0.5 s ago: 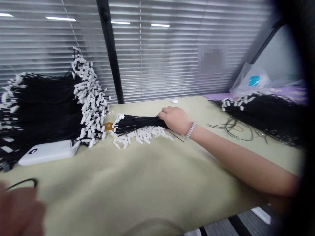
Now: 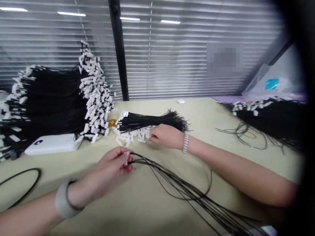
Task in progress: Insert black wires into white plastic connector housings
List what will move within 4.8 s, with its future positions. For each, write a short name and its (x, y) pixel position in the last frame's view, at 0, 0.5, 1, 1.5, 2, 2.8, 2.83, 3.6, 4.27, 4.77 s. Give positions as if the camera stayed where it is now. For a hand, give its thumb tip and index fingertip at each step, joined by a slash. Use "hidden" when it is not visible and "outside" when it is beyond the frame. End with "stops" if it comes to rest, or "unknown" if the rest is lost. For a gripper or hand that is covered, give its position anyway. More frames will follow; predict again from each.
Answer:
black wire bunch with white connector: (190, 189) (167, 151) (162, 164) (158, 162) (156, 167) (151, 168) (151, 168) (168, 158) (161, 161) (161, 161)
small white connector housing: hidden (149, 134) (144, 161) (142, 155) (139, 151) (141, 153) (141, 152) (139, 148) (136, 146) (136, 147)
left hand: (130, 151)/(131, 153) (143, 155)/(145, 158) (150, 167)/(148, 172) (146, 161)/(144, 166) (140, 155)/(142, 162) (142, 157)/(144, 166) (142, 157)/(144, 166) (140, 151)/(144, 160) (136, 149)/(141, 157) (137, 149)/(141, 158)
right hand: (150, 138)/(156, 139) (152, 136)/(145, 133) (145, 161)/(151, 158) (143, 154)/(148, 157) (149, 162)/(155, 168) stops

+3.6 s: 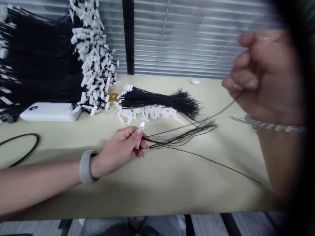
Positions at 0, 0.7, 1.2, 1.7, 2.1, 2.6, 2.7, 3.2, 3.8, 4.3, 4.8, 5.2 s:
black wire bunch with white connector: (175, 140) (166, 142) (166, 142) (163, 156) (155, 145) (163, 142) (171, 141) (176, 142) (165, 149) (163, 149) (164, 151) (165, 152)
small white connector housing: (142, 126) (139, 123) (139, 124) (143, 134) (139, 126) (140, 126) (140, 125) (141, 128) (146, 133) (146, 132) (147, 134) (147, 136)
left hand: (143, 129)/(146, 138) (138, 127)/(143, 136) (139, 127)/(144, 136) (146, 137)/(146, 148) (142, 129)/(146, 138) (142, 129)/(146, 138) (142, 129)/(145, 138) (143, 130)/(146, 140) (148, 137)/(150, 146) (148, 137)/(149, 146) (150, 140)/(150, 148) (150, 141)/(151, 151)

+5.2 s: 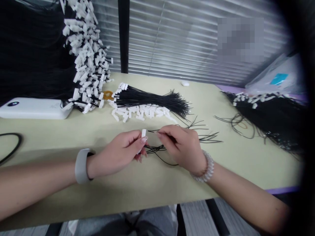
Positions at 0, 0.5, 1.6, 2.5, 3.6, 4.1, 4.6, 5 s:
black wire bunch with white connector: (160, 148) (160, 150) (160, 158) (163, 156) (164, 154) (164, 156) (168, 150) (165, 143)
small white connector housing: (144, 133) (145, 135) (146, 140) (148, 138) (147, 136) (147, 138) (145, 132) (141, 127)
left hand: (147, 138)/(147, 147) (148, 140)/(148, 150) (149, 145)/(144, 158) (149, 142)/(145, 153) (148, 140)/(147, 151) (149, 143)/(147, 154) (148, 137)/(146, 146) (145, 131)/(144, 139)
right hand: (160, 136)/(159, 136) (161, 137)/(160, 139) (161, 142)/(157, 141) (158, 140)/(156, 144) (158, 139)/(158, 143) (158, 139)/(157, 141) (168, 131)/(164, 130) (170, 132)/(170, 135)

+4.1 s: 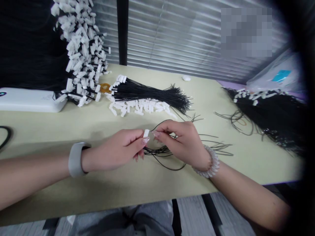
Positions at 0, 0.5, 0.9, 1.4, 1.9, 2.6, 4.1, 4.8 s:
black wire bunch with white connector: (163, 151) (168, 146) (165, 139) (170, 141) (175, 138) (175, 139) (162, 147) (159, 152)
small white connector housing: (146, 134) (144, 127) (139, 121) (142, 123) (138, 120) (140, 121) (145, 132) (147, 137)
left hand: (148, 139)/(145, 149) (147, 132)/(145, 142) (144, 126)/(143, 135) (145, 129)/(145, 138) (141, 124)/(142, 133) (143, 127)/(143, 136) (148, 137)/(145, 148) (148, 143)/(145, 155)
right hand: (157, 134)/(157, 137) (168, 126)/(164, 125) (170, 127)/(170, 130) (175, 119)/(171, 116) (180, 117)/(189, 125) unknown

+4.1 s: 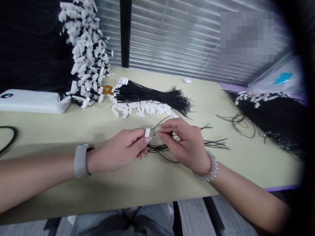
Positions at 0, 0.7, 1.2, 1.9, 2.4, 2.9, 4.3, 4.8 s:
black wire bunch with white connector: (163, 148) (161, 154) (171, 143) (165, 145) (170, 138) (174, 149) (158, 148) (176, 148)
small white connector housing: (147, 133) (149, 139) (142, 123) (140, 122) (136, 118) (138, 119) (142, 124) (143, 124)
left hand: (150, 138)/(147, 149) (150, 144)/(147, 156) (145, 129)/(145, 139) (145, 127)/(143, 137) (139, 121)/(142, 129) (141, 124)/(143, 132) (147, 129)/(146, 139) (147, 129)/(146, 137)
right hand: (162, 134)/(161, 128) (166, 138)/(159, 143) (170, 120)/(170, 110) (158, 134)/(165, 141) (174, 123)/(176, 127) (163, 134)/(164, 142) (155, 139)/(153, 143) (190, 109)/(188, 108)

